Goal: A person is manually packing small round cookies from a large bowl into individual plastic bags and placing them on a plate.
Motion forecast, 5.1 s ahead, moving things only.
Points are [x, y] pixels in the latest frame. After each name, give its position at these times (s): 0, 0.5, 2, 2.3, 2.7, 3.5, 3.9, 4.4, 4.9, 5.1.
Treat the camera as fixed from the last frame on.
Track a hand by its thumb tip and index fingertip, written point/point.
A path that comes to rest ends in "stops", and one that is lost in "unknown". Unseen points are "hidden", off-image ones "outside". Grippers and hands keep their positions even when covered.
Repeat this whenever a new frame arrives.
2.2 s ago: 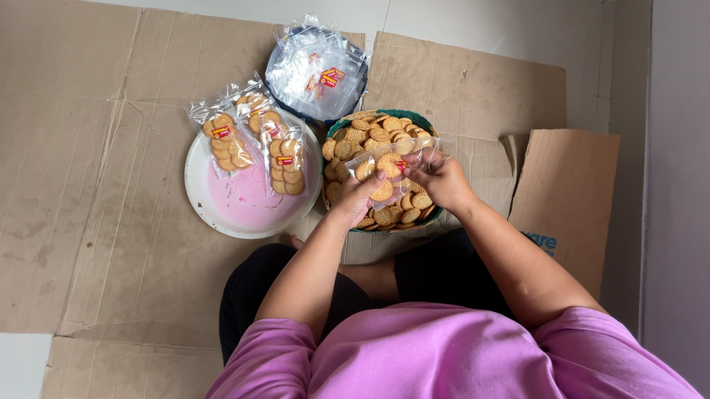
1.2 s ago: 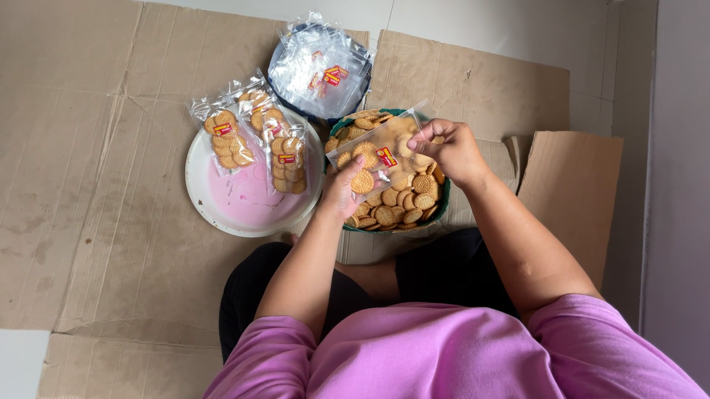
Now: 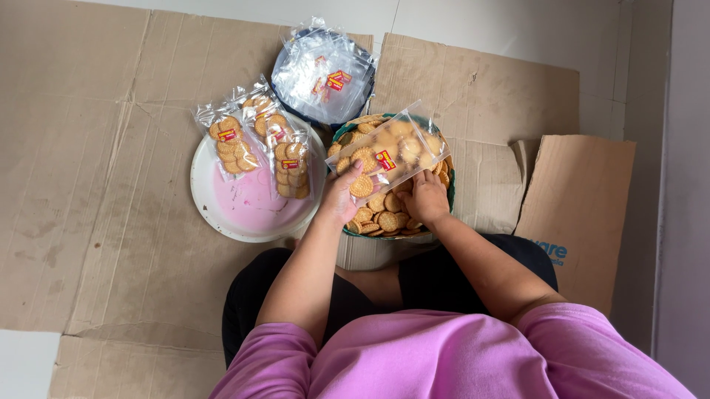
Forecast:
clear plastic cookie bag with red label: [384, 157] [380, 158] [387, 171] [388, 169] [389, 167] [393, 172] [394, 173] [392, 179] stops
small round cookie: [364, 160] [361, 160] [370, 167] [372, 167] [370, 165] [376, 167] [377, 167] hidden hidden hidden
small round cookie: hidden [442, 151] [421, 169] [422, 166] [407, 166] [396, 181] [390, 183] [386, 186] stops
left hand: [358, 161]/[361, 162] [354, 158]/[360, 160] [369, 168]/[369, 167] [370, 169]/[371, 167] [367, 169]/[369, 167] [374, 169]/[372, 166] [376, 170]/[374, 165] [376, 171]/[374, 163] [376, 176]/[371, 166] [380, 180]/[374, 166]
right hand: [398, 197]/[414, 180] [445, 153]/[448, 141] [423, 172]/[423, 159] [424, 171]/[427, 149] [433, 164]/[428, 144] [410, 178]/[410, 171] [409, 181]/[407, 174] [420, 186]/[406, 181] [423, 187]/[399, 175] [424, 192]/[397, 180]

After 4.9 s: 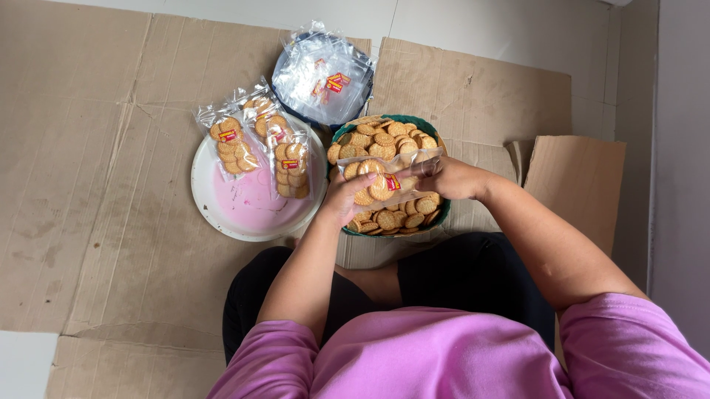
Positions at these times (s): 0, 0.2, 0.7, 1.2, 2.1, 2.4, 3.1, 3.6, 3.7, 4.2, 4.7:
clear plastic cookie bag with red label: [389, 180] [390, 182] [392, 180] [391, 181] [383, 163] [378, 159] stops
small round cookie: [382, 187] [383, 191] [385, 190] [384, 189] [374, 176] [368, 172] stops
left hand: [374, 176]/[369, 167] [378, 180]/[372, 167] [381, 183]/[375, 167] [380, 179]/[373, 165] [368, 172]/[362, 146] [361, 170]/[353, 144] stops
right hand: [420, 187]/[396, 176] [422, 192]/[395, 180] [417, 191]/[392, 172] [418, 193]/[399, 180] [443, 128]/[442, 133] [431, 172]/[429, 168] [438, 247]/[451, 229] [423, 259]/[444, 236] [422, 262]/[438, 240] [428, 260]/[446, 236] [427, 245]/[439, 235]

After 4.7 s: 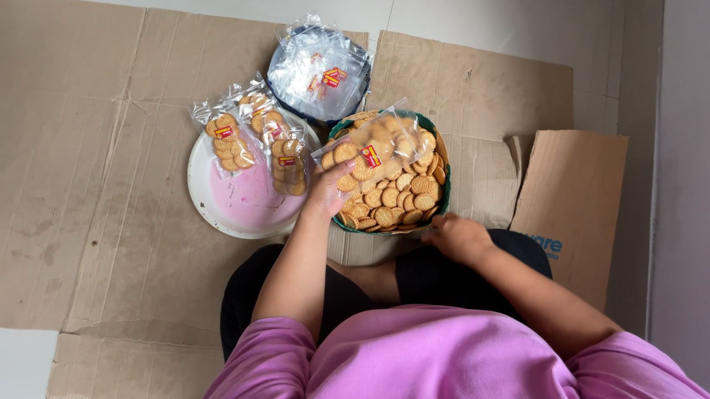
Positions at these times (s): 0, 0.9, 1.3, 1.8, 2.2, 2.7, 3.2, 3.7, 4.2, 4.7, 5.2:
clear plastic cookie bag with red label: [371, 153] [373, 159] [377, 168] [387, 175] [388, 178] [390, 179] [397, 176] [404, 202] [403, 201] [400, 188] [390, 171]
small round cookie: hidden [446, 171] [455, 146] [414, 165] [399, 172] [390, 173] [402, 169] [398, 195] [395, 197] [387, 187] [379, 176]
left hand: [356, 164]/[346, 138] [355, 169]/[348, 144] [362, 175]/[354, 151] [372, 181]/[364, 157] [372, 184]/[364, 161] [380, 183]/[372, 163] [390, 182]/[384, 169] [403, 219]/[401, 195] [399, 221]/[402, 196] [396, 210]/[397, 183] [390, 199]/[385, 168]
right hand: [427, 239]/[438, 230] [445, 160]/[446, 159] [463, 148]/[473, 134] [429, 159]/[428, 156] [421, 178]/[420, 171] [414, 183]/[402, 172] [417, 181]/[418, 166] [418, 188]/[413, 181] [420, 191]/[411, 186] [411, 157]/[402, 152] [422, 204]/[420, 195]

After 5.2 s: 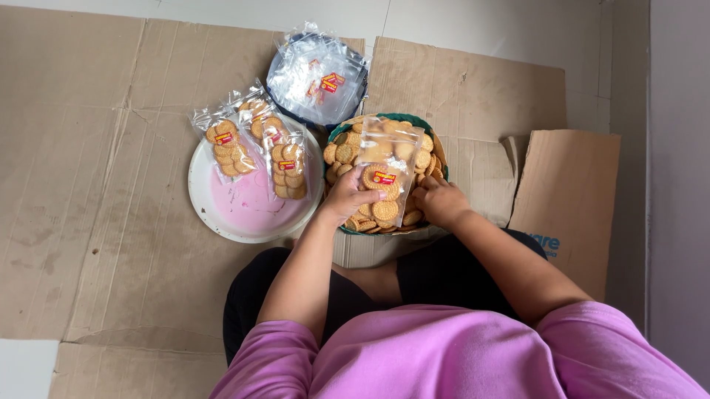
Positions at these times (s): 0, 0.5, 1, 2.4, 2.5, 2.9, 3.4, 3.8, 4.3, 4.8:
clear plastic cookie bag with red label: [387, 172] [386, 173] [398, 179] [398, 197] [398, 198] [400, 201] [406, 198] [403, 198] [399, 193] [398, 191]
small round cookie: hidden [430, 185] [427, 121] [410, 187] [410, 189] [411, 194] [418, 191] [418, 191] [409, 191] [405, 188]
left hand: [387, 200]/[382, 169] [386, 199]/[381, 167] [391, 206]/[391, 174] [395, 215]/[394, 180] [395, 217]/[396, 180] [394, 226]/[399, 173] [396, 219]/[402, 166] [401, 216]/[405, 178] [398, 210]/[399, 177] [399, 210]/[399, 178]
right hand: [419, 205]/[417, 196] [428, 183]/[434, 179] [432, 120]/[440, 104] [395, 180]/[405, 176] [398, 182]/[406, 180] [401, 186]/[407, 180] [420, 192]/[426, 182] [419, 183]/[409, 182] [408, 184]/[413, 179] [409, 170]/[412, 175]

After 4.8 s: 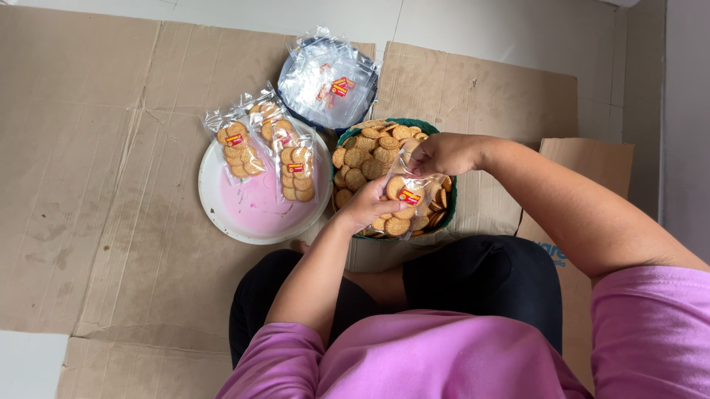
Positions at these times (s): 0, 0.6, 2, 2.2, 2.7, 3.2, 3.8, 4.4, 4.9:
clear plastic cookie bag with red label: [407, 194] [404, 190] [392, 176] [396, 182] [399, 189] [402, 193] [398, 198] [388, 188] [381, 180]
small round cookie: [414, 191] [411, 193] [398, 181] [400, 187] hidden hidden hidden hidden hidden
small round cookie: hidden hidden [435, 147] [437, 156] [418, 145] [408, 176] [393, 177] [380, 172] [371, 167]
left hand: [407, 213]/[408, 181] [405, 205]/[404, 180] [389, 186]/[389, 167] [392, 192]/[392, 170] [395, 200]/[398, 177] [401, 205]/[403, 184] [401, 196]/[401, 188] [390, 186]/[390, 173] [384, 183]/[378, 154]
right hand: [418, 173]/[421, 178] [415, 172]/[412, 174] [429, 172]/[433, 153] [446, 154]/[445, 146] [423, 151]/[425, 136] [416, 180]/[414, 167] [402, 168]/[401, 159] [400, 159]/[386, 151] [408, 217]/[420, 226]

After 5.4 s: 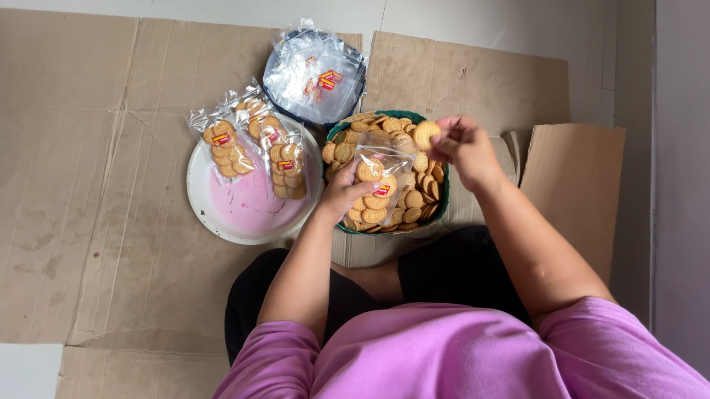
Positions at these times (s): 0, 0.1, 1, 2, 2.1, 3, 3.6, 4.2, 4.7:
clear plastic cookie bag with red label: [378, 181] [380, 183] [383, 192] [381, 190] [381, 191] [390, 207] [397, 219] [392, 221] [390, 222]
small round cookie: [369, 170] [371, 172] [376, 177] [372, 176] [371, 178] [380, 195] [385, 207] stops
small round cookie: [427, 135] [424, 123] [400, 172] [391, 177] [391, 178] [394, 195] [403, 204] [394, 206] [395, 207]
left hand: [379, 189]/[377, 157] [381, 190]/[379, 159] [382, 197]/[384, 169] [388, 190]/[383, 171] [388, 190]/[382, 172] [392, 184]/[387, 173] [378, 183]/[383, 188] [381, 181]/[383, 185] [388, 180]/[390, 185]
right hand: [433, 136]/[437, 125] [429, 127]/[438, 111] [400, 167]/[401, 163] [390, 169]/[380, 167] [394, 168]/[381, 167] [391, 177]/[390, 176] [402, 180]/[400, 186] [390, 182]/[393, 188] [385, 191]/[389, 189]

